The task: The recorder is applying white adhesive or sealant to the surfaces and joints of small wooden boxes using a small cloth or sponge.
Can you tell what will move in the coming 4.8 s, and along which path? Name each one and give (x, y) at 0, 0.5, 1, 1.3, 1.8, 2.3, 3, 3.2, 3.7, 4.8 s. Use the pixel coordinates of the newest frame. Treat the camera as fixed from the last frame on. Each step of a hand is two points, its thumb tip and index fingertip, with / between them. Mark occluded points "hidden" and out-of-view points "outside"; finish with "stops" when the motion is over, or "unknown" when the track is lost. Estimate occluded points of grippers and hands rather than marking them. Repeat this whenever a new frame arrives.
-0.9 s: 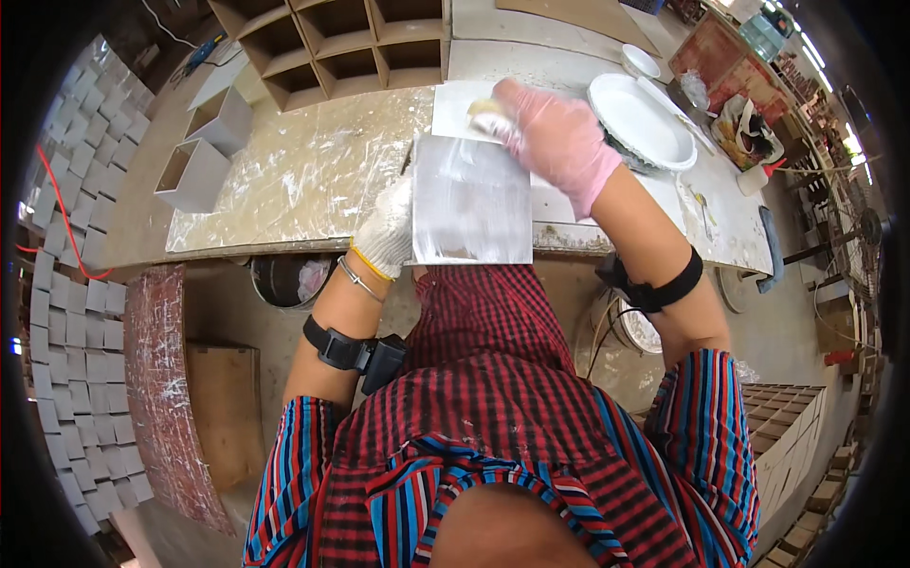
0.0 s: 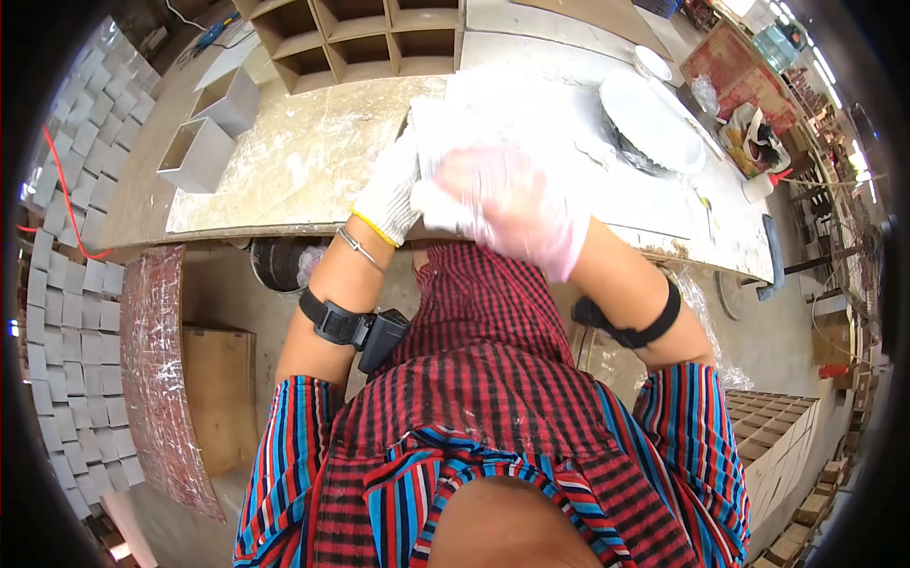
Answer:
small wooden box being coated white: (458, 159) (464, 190) (459, 184) (460, 187) (483, 213) (483, 218) (481, 209) (475, 197) (481, 221) (420, 149)
yellowish sponge with white coating: (441, 203) (438, 131) (500, 95) (485, 154) (450, 187) (431, 181) (524, 100) (538, 106) (481, 97) (474, 151)
left hand: (422, 122)/(457, 118) (413, 123)/(461, 122) (398, 131)/(451, 126) (405, 138)/(448, 135) (436, 165)/(468, 156) (423, 162)/(467, 156) (417, 147)/(456, 147) (420, 140)/(451, 142) (430, 169)/(453, 162) (458, 161)/(440, 118)
right hand: (454, 210)/(437, 175) (456, 133)/(460, 115) (490, 118)/(500, 98) (507, 148)/(505, 139) (452, 192)/(448, 153) (441, 182)/(432, 143) (516, 110)/(524, 89) (524, 119)/(522, 100) (479, 114)/(484, 86) (465, 163)/(471, 133)

